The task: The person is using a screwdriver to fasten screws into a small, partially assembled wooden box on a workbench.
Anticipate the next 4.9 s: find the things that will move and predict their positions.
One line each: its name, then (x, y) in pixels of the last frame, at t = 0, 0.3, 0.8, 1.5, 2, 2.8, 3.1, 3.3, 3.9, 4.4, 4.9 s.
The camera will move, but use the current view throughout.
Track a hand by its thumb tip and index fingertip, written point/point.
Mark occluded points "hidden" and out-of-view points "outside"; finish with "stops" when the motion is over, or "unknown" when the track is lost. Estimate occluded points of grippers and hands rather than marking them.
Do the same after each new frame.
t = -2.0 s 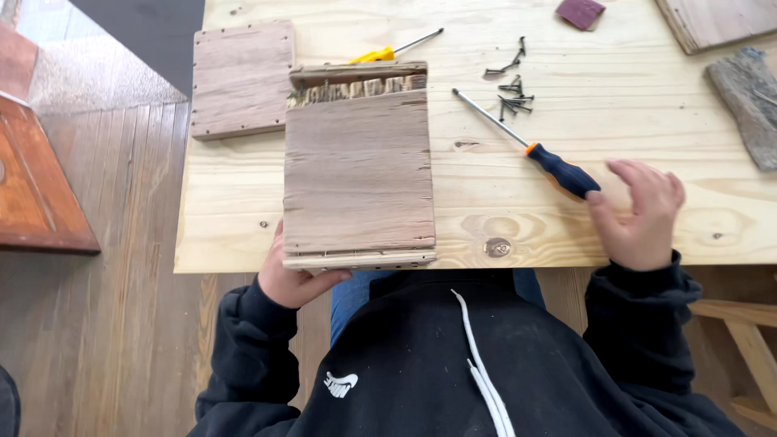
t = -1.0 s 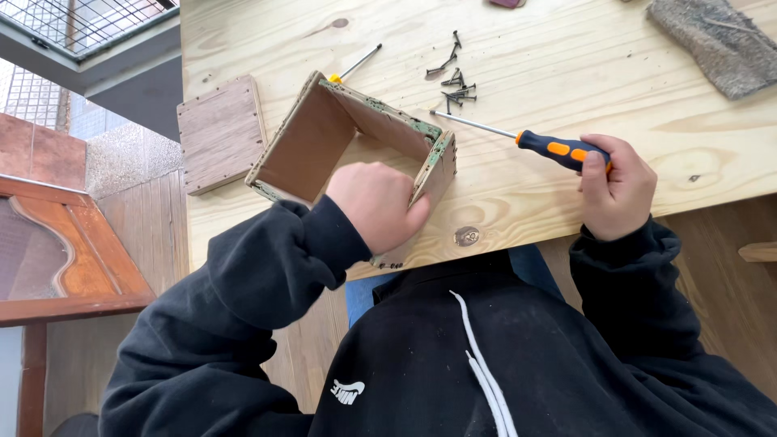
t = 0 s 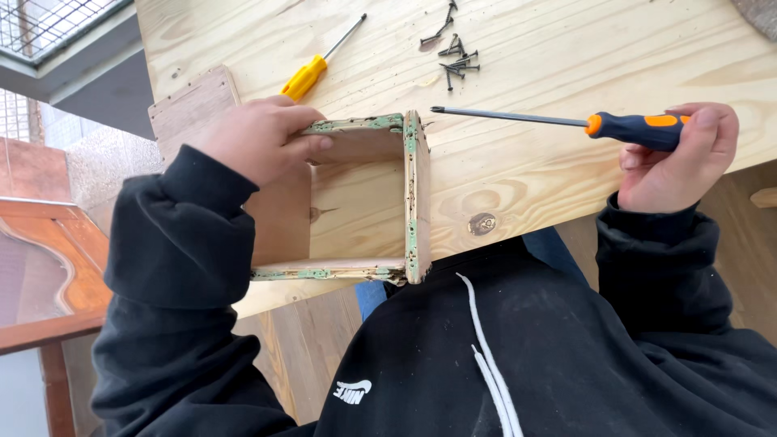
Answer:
open plywood box: (334, 198) (336, 200) (341, 205) (341, 217) stops
blue and orange screwdriver: (592, 125) (579, 130) (579, 127) (589, 120) (582, 110) (592, 133) (587, 134) (584, 130) (591, 125) stops
left hand: (329, 140)/(300, 147) (330, 145)/(309, 148) (330, 147)/(324, 134) (330, 150)/(322, 145) (331, 152)/(332, 139) stops
right hand: (716, 109)/(678, 119) (692, 109)/(663, 122) (677, 107)/(654, 114) (696, 100)/(671, 73) (719, 109)/(661, 66) (715, 106)/(668, 115) (713, 105)/(663, 115) (722, 106)/(666, 109) (681, 92)/(689, 84) (703, 113)/(690, 82) (704, 109)/(689, 81)

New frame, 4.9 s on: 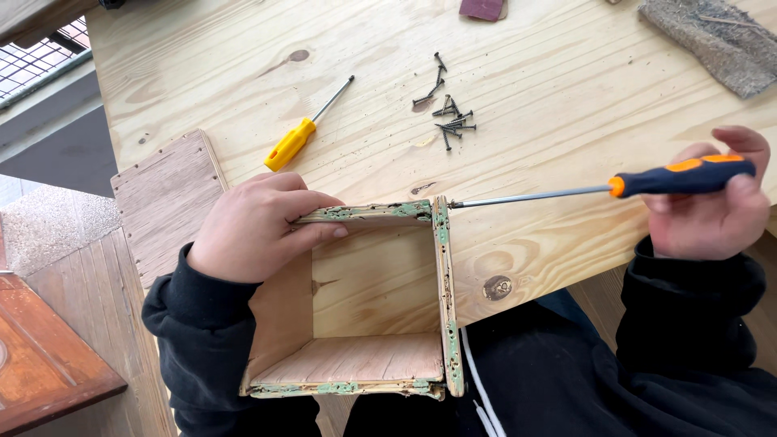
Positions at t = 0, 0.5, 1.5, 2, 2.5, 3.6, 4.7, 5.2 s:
blue and orange screwdriver: (616, 186) (620, 183) (621, 180) (622, 180) (620, 193) (619, 182) (600, 198) (597, 182)
right hand: (737, 169)/(710, 140) (750, 173)/(723, 127) (750, 173)/(705, 125) (743, 168)/(731, 118) (736, 163)/(696, 172) (716, 157)/(696, 130) (716, 173)/(678, 174) (705, 172)/(693, 139)

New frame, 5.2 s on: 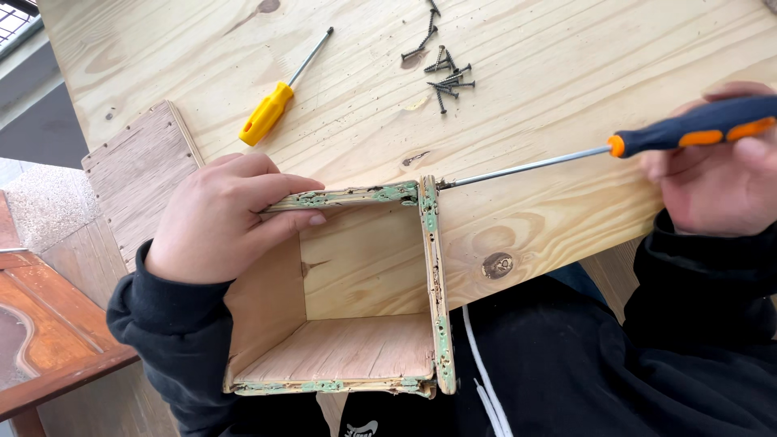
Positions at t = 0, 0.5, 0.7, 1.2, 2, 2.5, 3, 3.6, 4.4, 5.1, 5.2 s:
blue and orange screwdriver: (616, 146) (621, 153) (619, 164) (625, 160) (626, 151) (629, 150) (635, 152) (630, 152) (628, 170) (594, 179) (596, 180)
right hand: (750, 132)/(738, 90) (769, 138)/(731, 99) outside/(729, 127) (776, 132)/(735, 98) outside/(755, 74) outside/(751, 78) outside/(753, 89) outside/(732, 85) (774, 139)/(723, 149) (744, 150)/(706, 157) outside/(701, 151)

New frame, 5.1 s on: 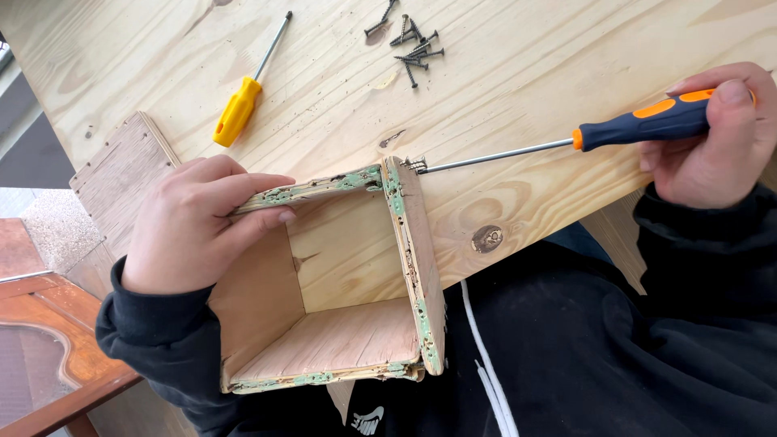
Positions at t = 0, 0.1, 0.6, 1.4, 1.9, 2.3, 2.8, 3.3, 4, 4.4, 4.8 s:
blue and orange screwdriver: (578, 140) (578, 141) (579, 132) (583, 136) (586, 135) (589, 136) (590, 133) (594, 134) (596, 133) (597, 132) (586, 98)
right hand: (733, 88)/(694, 100) (769, 89)/(688, 95) (748, 99)/(681, 63) (760, 99)/(680, 92) (749, 82)/(693, 79) (753, 92)/(717, 48) (715, 99)/(717, 31) (742, 122)/(720, 50) (703, 99)/(696, 60) (734, 83)/(690, 72) (698, 130)/(692, 90)

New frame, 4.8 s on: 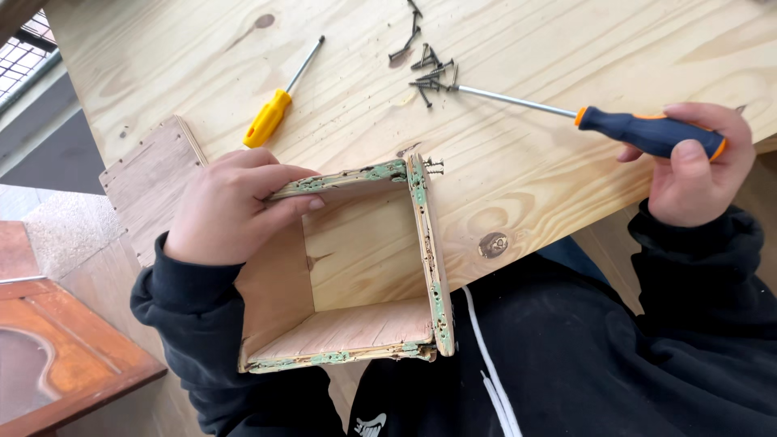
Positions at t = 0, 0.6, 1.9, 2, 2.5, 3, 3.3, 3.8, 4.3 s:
open plywood box: (347, 265) (343, 266) (336, 270) (336, 270) (357, 265) (349, 267) (339, 271) (334, 271) (330, 273)
blue and orange screwdriver: (586, 118) (541, 106) (557, 71) stops
dark metal screw: (436, 171) (436, 171) (442, 167) (443, 169) (449, 93) hidden hidden hidden hidden
dark metal screw: (436, 164) (436, 164) (436, 164) (436, 164) (436, 164) (434, 165) (438, 165) (439, 164) (442, 92)
left hand: (316, 199)/(313, 177) (319, 201)/(311, 181) (320, 210)/(307, 145) (356, 256)/(351, 161) (404, 231)/(448, 206) (416, 232)/(441, 201) (404, 228)/(434, 205) (406, 230)/(429, 206) (404, 240)/(426, 209)
right hand: (684, 144)/(678, 112) (580, 162)/(602, 118) (440, 181)/(439, 175) (442, 181)/(447, 174) (453, 106)/(468, 106) (443, 164)/(442, 183) (435, 182)/(451, 164) (445, 172)/(448, 163) (430, 131)/(441, 140)

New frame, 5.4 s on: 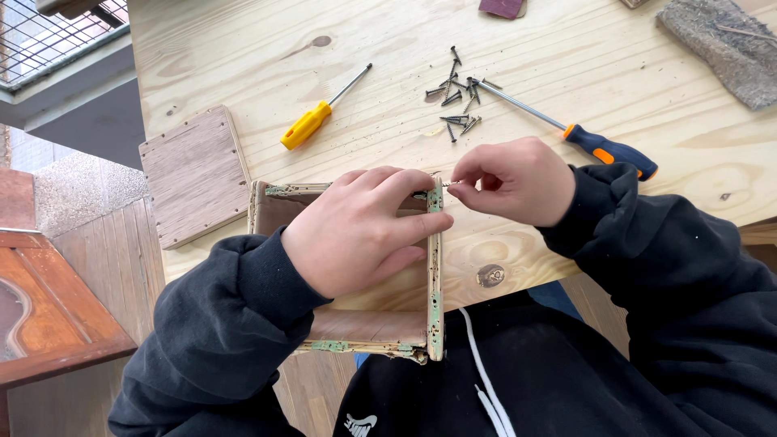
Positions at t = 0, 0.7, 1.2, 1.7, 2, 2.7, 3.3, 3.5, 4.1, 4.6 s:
open plywood box: (346, 266) (347, 269) (348, 268) (344, 272) (344, 275) (344, 276) (349, 247) stops
blue and orange screwdriver: (571, 132) (571, 132) (582, 128) (582, 119) (583, 122) (566, 140) (644, 280) (639, 288) (633, 293) (642, 298)
dark metal screw: (448, 183) (478, 135) stops
left hand: (416, 248)/(445, 223) (402, 260)/(443, 234) (392, 393)/(383, 323) (412, 362)/(393, 323) (412, 359)/(388, 322) (411, 357)/(387, 327) (456, 321)/(455, 291) (459, 306)/(457, 278) stops
right hand: (452, 190)/(460, 189) (510, 115)/(523, 72) (622, 176)/(634, 145) (627, 164)/(642, 133) (617, 169)/(634, 141) (610, 180)/(625, 154) (722, 262)/(720, 264) (742, 282)/(733, 270) (670, 298)/(700, 298) (687, 253)/(693, 251)

